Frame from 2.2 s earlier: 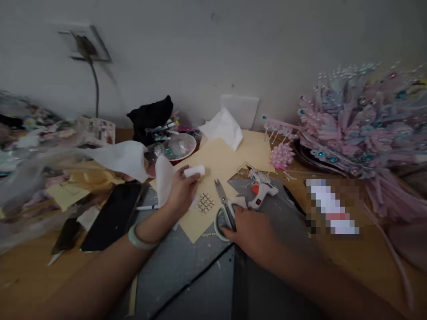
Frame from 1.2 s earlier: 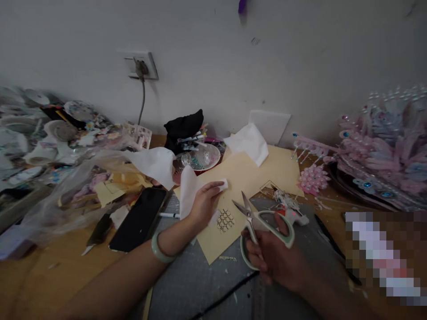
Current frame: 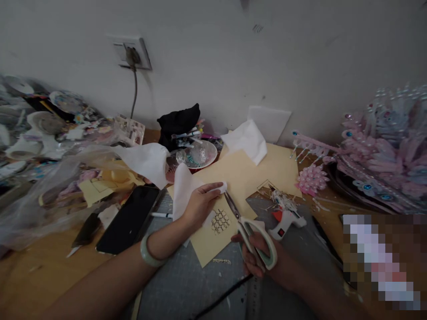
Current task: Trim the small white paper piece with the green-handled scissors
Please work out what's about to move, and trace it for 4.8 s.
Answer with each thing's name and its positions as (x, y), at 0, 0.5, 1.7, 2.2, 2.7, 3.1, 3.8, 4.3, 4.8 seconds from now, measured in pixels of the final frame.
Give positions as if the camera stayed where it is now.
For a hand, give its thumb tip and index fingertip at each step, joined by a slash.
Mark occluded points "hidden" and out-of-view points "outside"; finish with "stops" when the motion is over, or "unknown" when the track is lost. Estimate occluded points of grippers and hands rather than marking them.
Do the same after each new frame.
right hand: (250, 236)/(234, 242) (249, 239)/(234, 245) (247, 240)/(236, 246) (246, 240)/(236, 246) (245, 241)/(236, 246) (248, 241)/(244, 248) (252, 232)/(245, 248) (249, 234)/(245, 246) (247, 234)/(246, 244)

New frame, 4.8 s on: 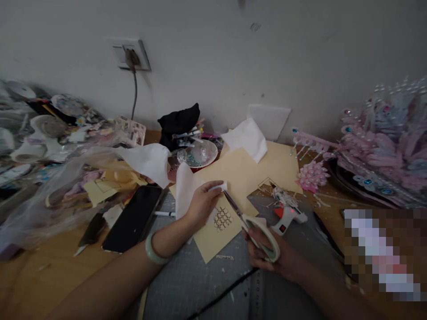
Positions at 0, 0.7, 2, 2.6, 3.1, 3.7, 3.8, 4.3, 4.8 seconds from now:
green-handled scissors: (249, 223) (248, 224) (248, 228) (249, 224) (242, 216) stops
right hand: (249, 230)/(248, 240) (249, 231)/(248, 242) (250, 236)/(248, 246) (252, 228)/(247, 240) (241, 221)/(243, 230) (247, 220)/(243, 229) (248, 220)/(243, 229) (245, 221)/(247, 232) (245, 221)/(248, 233)

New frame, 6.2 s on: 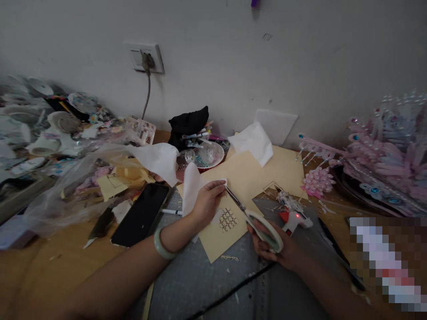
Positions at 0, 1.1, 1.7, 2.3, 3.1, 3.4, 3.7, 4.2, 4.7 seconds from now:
left hand: (226, 187)/(225, 182) (227, 187)/(226, 182) (225, 188)/(214, 182) (224, 189)/(210, 183) (220, 183)/(208, 181) (221, 183)/(208, 182) (221, 184)/(218, 183) (224, 190)/(222, 178) (224, 188)/(222, 178)

